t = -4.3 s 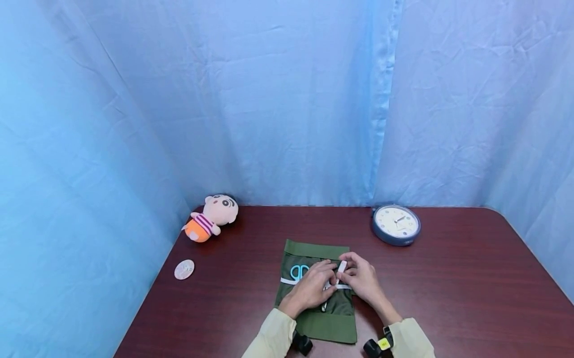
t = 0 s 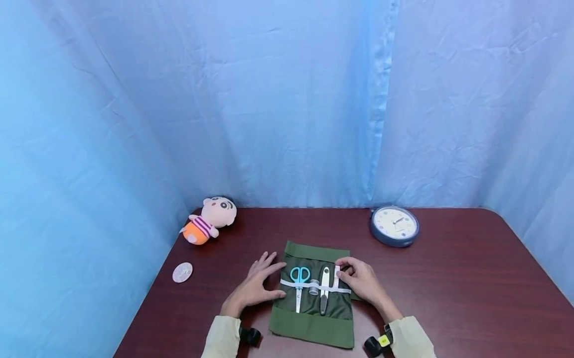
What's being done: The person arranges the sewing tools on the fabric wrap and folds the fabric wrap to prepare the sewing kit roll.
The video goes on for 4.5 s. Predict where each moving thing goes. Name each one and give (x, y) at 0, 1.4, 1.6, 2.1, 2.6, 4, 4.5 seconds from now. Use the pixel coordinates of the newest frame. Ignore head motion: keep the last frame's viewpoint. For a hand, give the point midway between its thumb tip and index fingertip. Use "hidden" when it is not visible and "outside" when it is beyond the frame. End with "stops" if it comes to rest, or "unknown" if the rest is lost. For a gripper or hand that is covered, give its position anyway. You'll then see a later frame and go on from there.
right hand: (339, 266) (337, 275) (337, 275) (337, 272) (351, 279) (348, 353) (362, 332)

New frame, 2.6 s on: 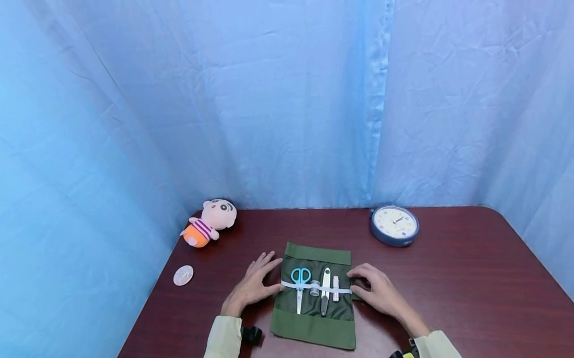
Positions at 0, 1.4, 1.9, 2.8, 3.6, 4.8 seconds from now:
small white stick-shaped sewing tool: (335, 288) (336, 288) (337, 278) (331, 261) (323, 254) (323, 254)
green fabric tool wrap: (316, 296) (316, 296) (321, 291) (325, 283) (329, 276) (329, 274)
left hand: (288, 271) (298, 260) (292, 268) (290, 298) (305, 325) (299, 305)
right hand: (351, 279) (350, 353) (363, 333) (362, 277) (350, 254) (368, 302)

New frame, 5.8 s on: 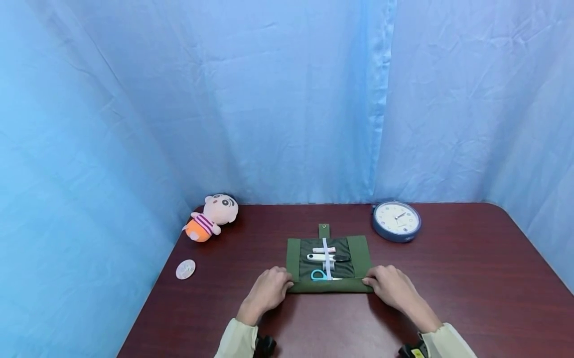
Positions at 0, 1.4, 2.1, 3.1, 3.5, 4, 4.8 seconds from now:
left hand: (294, 284) (300, 283) (296, 282) (295, 258) (293, 258) (288, 258) (297, 255)
right hand: (368, 281) (374, 284) (371, 275) (371, 252) (369, 250) stops

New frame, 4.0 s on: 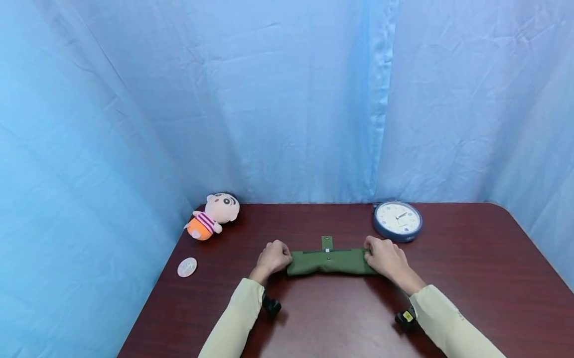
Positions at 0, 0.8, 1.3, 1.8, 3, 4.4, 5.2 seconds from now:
left hand: (288, 257) (297, 254) (310, 258) (305, 265) (317, 259) (325, 262) (324, 262)
right hand: (370, 249) (366, 249) (351, 257) (358, 259) (352, 261) (342, 247) (330, 240)

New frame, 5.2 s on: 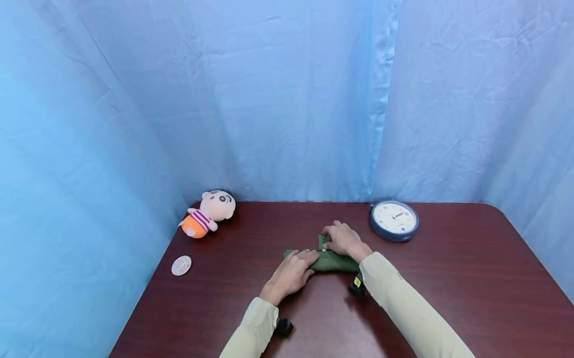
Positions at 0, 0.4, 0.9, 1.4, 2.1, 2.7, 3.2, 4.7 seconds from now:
right hand: (327, 239) (327, 239) (328, 237) (330, 246) (329, 253) (330, 256) (328, 265) (331, 261)

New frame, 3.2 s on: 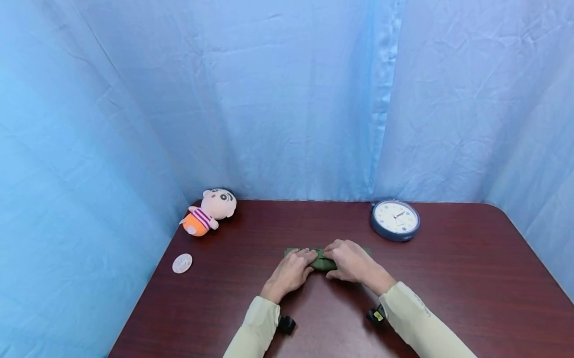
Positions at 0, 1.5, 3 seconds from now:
right hand: (329, 264) (332, 261) (348, 263)

